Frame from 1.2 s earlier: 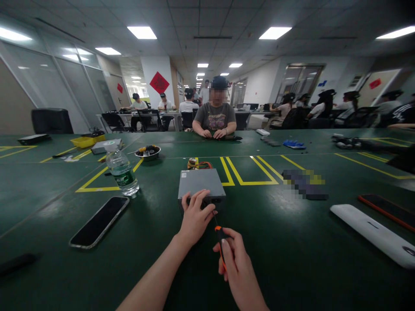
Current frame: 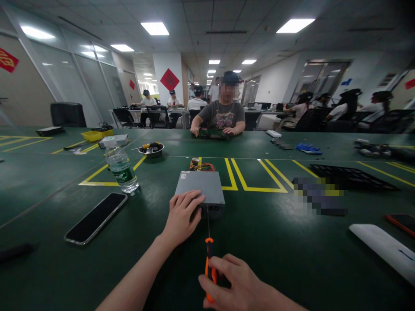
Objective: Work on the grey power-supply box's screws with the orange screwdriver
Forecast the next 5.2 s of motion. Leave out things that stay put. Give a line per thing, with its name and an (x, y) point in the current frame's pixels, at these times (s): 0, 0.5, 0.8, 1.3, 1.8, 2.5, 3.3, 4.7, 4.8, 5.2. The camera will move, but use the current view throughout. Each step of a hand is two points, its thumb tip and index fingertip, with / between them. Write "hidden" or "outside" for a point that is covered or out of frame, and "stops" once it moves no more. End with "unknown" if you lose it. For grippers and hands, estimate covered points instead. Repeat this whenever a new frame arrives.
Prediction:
right hand: (205, 304)/(201, 280) (200, 302)/(195, 283) (200, 302)/(194, 281) (200, 302)/(197, 278) (196, 306)/(191, 282) (198, 302)/(189, 282) (201, 302)/(194, 278) (201, 302)/(195, 275) stops

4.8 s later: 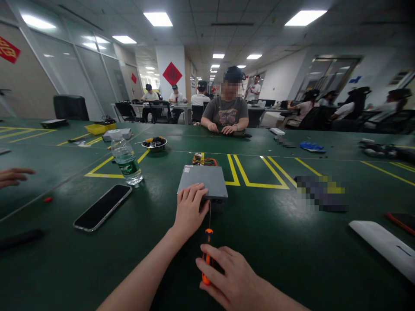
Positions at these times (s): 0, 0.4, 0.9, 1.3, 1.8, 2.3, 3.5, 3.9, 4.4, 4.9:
orange and black screwdriver: (209, 238) (209, 238) (208, 238) (210, 237) (211, 238) (213, 238) (229, 242) (231, 240) (233, 238) (232, 237)
right hand: (205, 284)/(199, 262) (206, 285)/(200, 261) (204, 285)/(199, 261) (206, 287)/(206, 266) (208, 283)/(206, 266) (208, 280)/(208, 263) (226, 278)/(222, 269) (232, 277)/(224, 268) (235, 275)/(226, 266) (237, 273)/(227, 266)

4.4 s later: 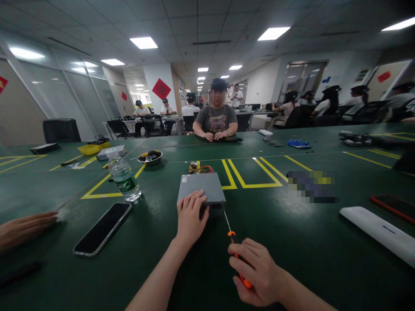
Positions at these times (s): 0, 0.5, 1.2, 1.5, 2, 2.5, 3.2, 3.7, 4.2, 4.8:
right hand: (239, 276)/(230, 269) (241, 273)/(231, 268) (235, 289)/(222, 262) (230, 289)/(228, 264) (236, 281)/(228, 259) (236, 267)/(237, 245) (235, 261)/(238, 251) (235, 257)/(242, 248) (236, 254)/(242, 250) (239, 255)/(241, 249)

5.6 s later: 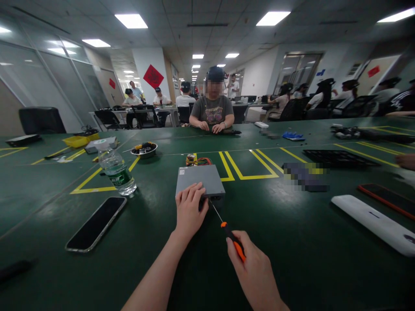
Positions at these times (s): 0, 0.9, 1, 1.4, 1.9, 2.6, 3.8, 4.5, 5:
orange and black screwdriver: (226, 229) (219, 233) (217, 234) (223, 230) (223, 231) (220, 231) (217, 233) (217, 235) (237, 237)
right hand: (232, 239)/(230, 241) (218, 253)/(222, 245) (221, 256)/(220, 244) (225, 249)/(224, 231) (229, 243)/(223, 245) (218, 241)/(221, 243) (211, 243)/(217, 242) (219, 231)/(212, 237) (236, 239)/(236, 241)

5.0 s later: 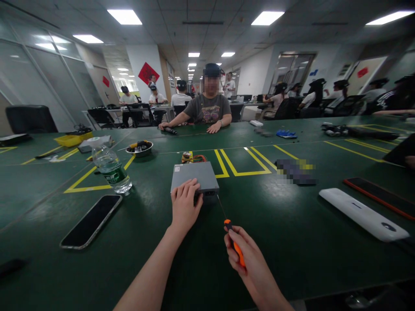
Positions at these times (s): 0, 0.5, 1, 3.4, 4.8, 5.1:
left hand: (200, 195)/(201, 187) (199, 195)/(201, 187) (199, 195)/(201, 186) (170, 258)/(175, 240) (199, 197)/(202, 184) (198, 197)/(201, 184)
right hand: (229, 229)/(228, 232) (224, 231)/(226, 227) (231, 235)/(229, 220) (237, 240)/(227, 225) (240, 247)/(221, 237) (232, 247)/(225, 249)

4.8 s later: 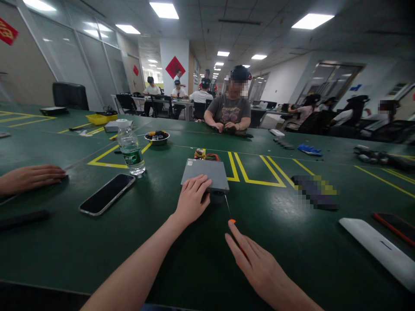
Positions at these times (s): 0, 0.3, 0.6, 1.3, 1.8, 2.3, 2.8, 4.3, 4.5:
orange and black screwdriver: (233, 227) (231, 228) (229, 227) (223, 226) (220, 223) (215, 224) stops
right hand: (243, 253)/(225, 239) (233, 251)/(226, 251) (231, 261)/(223, 247) (223, 261)/(220, 249) (221, 254)/(216, 243) (215, 269)/(209, 246) (212, 266)/(205, 249) (211, 265)/(203, 250) (210, 264)/(207, 252)

